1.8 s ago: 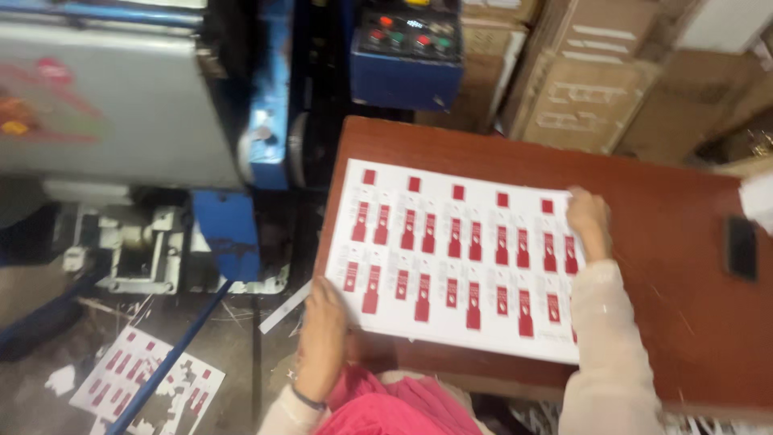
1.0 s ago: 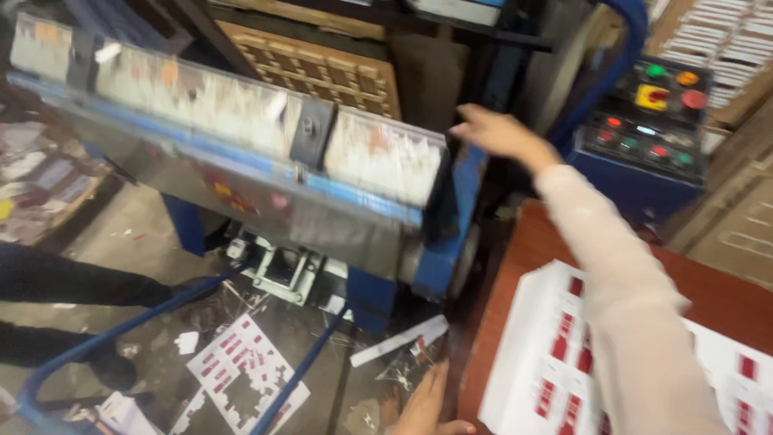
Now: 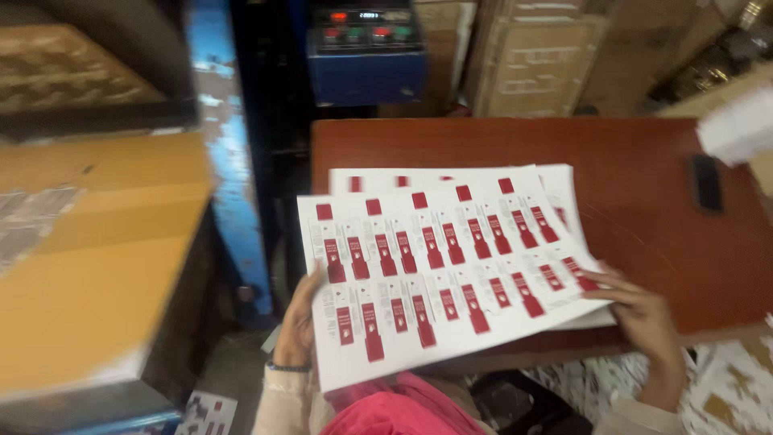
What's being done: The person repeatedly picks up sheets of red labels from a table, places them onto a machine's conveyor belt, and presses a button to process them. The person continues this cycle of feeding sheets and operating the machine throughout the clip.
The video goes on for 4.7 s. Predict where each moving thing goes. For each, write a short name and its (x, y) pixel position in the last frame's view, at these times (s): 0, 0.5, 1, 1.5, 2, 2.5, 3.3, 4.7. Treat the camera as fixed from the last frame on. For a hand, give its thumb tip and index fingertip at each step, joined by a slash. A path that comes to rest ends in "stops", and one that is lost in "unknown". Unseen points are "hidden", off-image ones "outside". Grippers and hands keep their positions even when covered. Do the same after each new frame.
stack of red label sheets: (465, 211) (465, 211) (439, 255) (452, 257) (499, 224) (467, 223) (454, 262) (466, 264)
white sheet with red labels: (441, 272) (461, 262) (444, 255) (457, 257) (509, 230) (464, 299) (456, 261) (465, 264)
left hand: (314, 268)/(331, 258) (343, 346)/(310, 278) (348, 359)/(325, 290) (357, 348)/(325, 294) (314, 237)/(307, 216) (325, 275)/(320, 255) (334, 283)/(330, 281) (355, 338)/(320, 286)
right hand: (606, 300)/(581, 291) (574, 217)/(584, 183) (548, 191)/(550, 173) (565, 200)/(562, 192) (720, 206)/(725, 193) (641, 254)/(645, 240) (569, 248)/(560, 244) (405, 172)/(403, 158)

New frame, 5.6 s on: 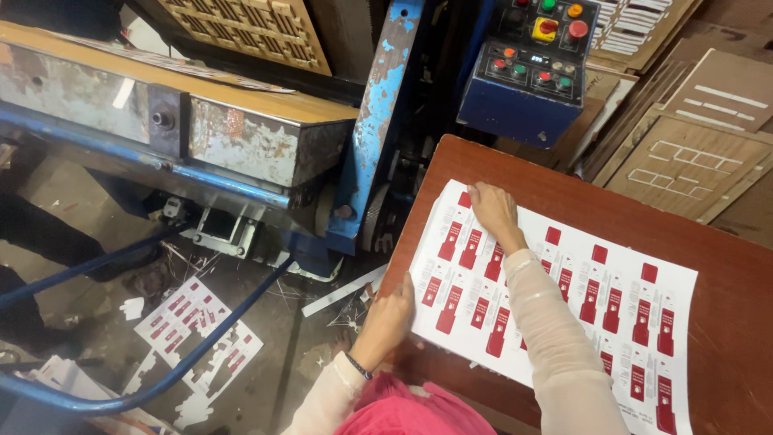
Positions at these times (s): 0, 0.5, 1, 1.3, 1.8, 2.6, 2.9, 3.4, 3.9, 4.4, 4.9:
stack of red label sheets: (550, 308) (520, 284) (520, 284) (520, 284) (520, 284) (520, 284) (520, 284) (520, 284) (521, 300) (518, 301) (530, 292)
white sheet with red labels: (550, 308) (520, 284) (520, 284) (520, 284) (520, 284) (520, 284) (520, 284) (520, 284) hidden hidden hidden
white sheet with red labels: (199, 70) (199, 70) (152, 56) (160, 58) (166, 55) (610, 241) (561, 298) (561, 279) (524, 296) (518, 300) (530, 292)
left hand: (410, 314)/(402, 273) (363, 325)/(353, 261) (232, 111)/(223, 104) (225, 109)/(222, 107) (193, 73)/(194, 50) (639, 408)/(680, 379) outside/(584, 405) (414, 238)/(409, 212) (375, 315)/(381, 287) (381, 334)/(381, 298) (389, 294)/(382, 261)
right hand: (472, 188)/(477, 198) (470, 198)/(498, 170) (462, 219)/(477, 202) (462, 221)/(476, 206) (462, 216)/(475, 202) (668, 307)/(629, 273) (694, 389)/(670, 369) (670, 365)/(697, 337) (657, 348)/(677, 324) (654, 263)/(655, 258) (668, 286)/(714, 274)

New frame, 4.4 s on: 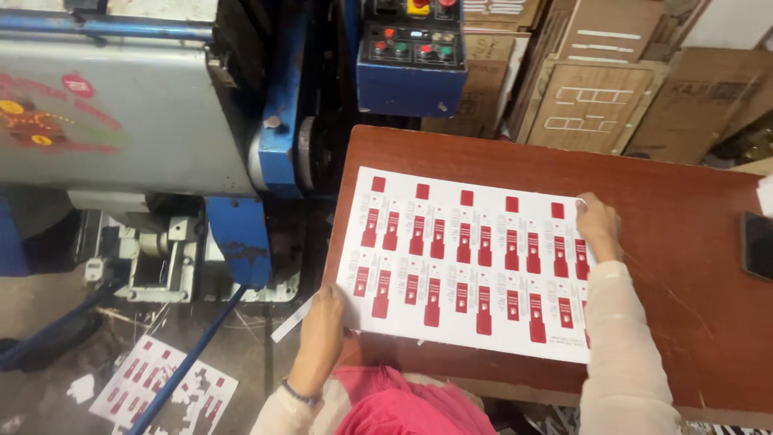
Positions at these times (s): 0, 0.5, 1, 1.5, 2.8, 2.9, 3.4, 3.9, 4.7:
stack of red label sheets: (469, 263) (478, 253) (485, 255) (470, 259) (470, 259) (470, 259) (470, 259) (470, 259) (479, 273)
white sheet with red labels: (469, 262) (478, 253) (485, 255) (470, 259) (470, 259) (470, 259) (470, 259) (470, 259) hidden
white sheet with red labels: hidden hidden (26, 90) (26, 90) (26, 90) (26, 90) outside (466, 262) (473, 270)
left hand: (343, 327)/(335, 292) (340, 286)/(329, 256) (343, 269)/(353, 262) (364, 308)/(384, 312) (263, 285)/(265, 278) (283, 279)/(288, 273) (264, 278)/(302, 270) (317, 235)/(346, 227) (346, 337)/(340, 318)
right hand: (578, 199)/(579, 195) (590, 216)/(626, 197) (595, 313)/(620, 298) (390, 164)/(404, 147) (298, 78)/(303, 67) (234, 102)/(236, 74) (74, 55)/(40, 45) (647, 315)/(619, 297) (586, 217)/(589, 202)

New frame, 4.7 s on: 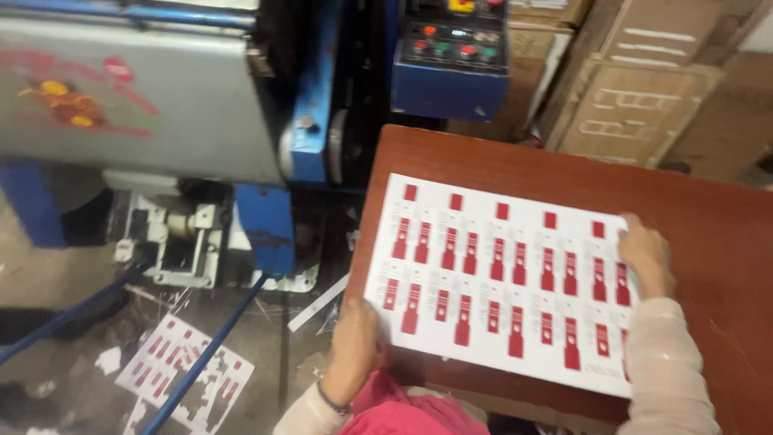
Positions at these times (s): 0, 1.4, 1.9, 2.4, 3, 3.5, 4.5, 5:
white sheet with red labels: (501, 280) (456, 291) hidden hidden hidden hidden hidden hidden
white sheet with red labels: hidden (373, 165) (502, 259) (491, 269) (502, 275) stops
left hand: (369, 340)/(364, 321) (239, 213)/(282, 192) (391, 230)/(376, 205) (365, 339)/(370, 267) (424, 249)/(396, 208) (410, 235)/(372, 209) (409, 236)/(376, 211) (422, 234)/(440, 213)
right hand: (623, 232)/(626, 217) (545, 170)/(516, 164) (671, 335)/(645, 308) (614, 220)/(619, 206) (605, 216)/(628, 204) (611, 222)/(639, 209) (600, 220)/(626, 199) (322, 202)/(292, 190)

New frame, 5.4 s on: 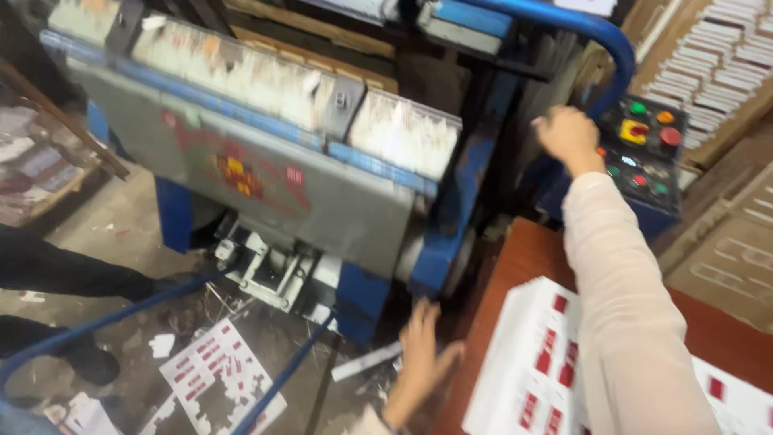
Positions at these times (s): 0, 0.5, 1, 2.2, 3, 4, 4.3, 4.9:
stack of red label sheets: (568, 369) (568, 369) (568, 369) (568, 369) (666, 422) outside stops
white sheet with red labels: hidden (240, 100) (704, 377) outside outside outside stops
left hand: (464, 347)/(436, 307) (436, 330)/(441, 317) (444, 303)/(504, 311) (550, 371)/(536, 330) (519, 400)/(518, 352) (512, 413)/(516, 387) outside/(505, 427) outside/(488, 431)
right hand: (520, 127)/(535, 126) (329, 120)/(318, 115) outside outside (540, 304)/(525, 277) (416, 300)/(416, 297) (401, 362)/(397, 353) (381, 421)/(367, 406)

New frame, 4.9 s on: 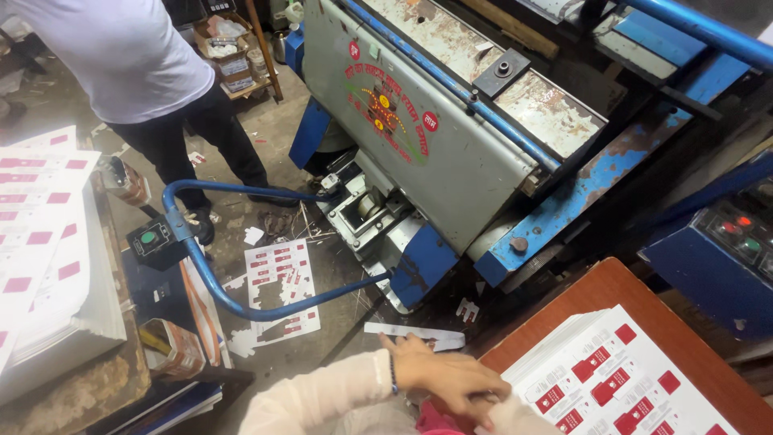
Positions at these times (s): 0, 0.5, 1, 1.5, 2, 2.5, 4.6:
left hand: (485, 426)/(495, 400) (488, 385)/(494, 353) outside/(548, 399) outside outside (488, 295)/(487, 248) (489, 76)/(497, 78)
right hand: (396, 366)/(390, 350) (428, 308)/(431, 305) (487, 271)/(486, 271) (566, 212)/(559, 200) (688, 220)/(684, 200) (566, 269)/(567, 262) (510, 324)/(507, 321)

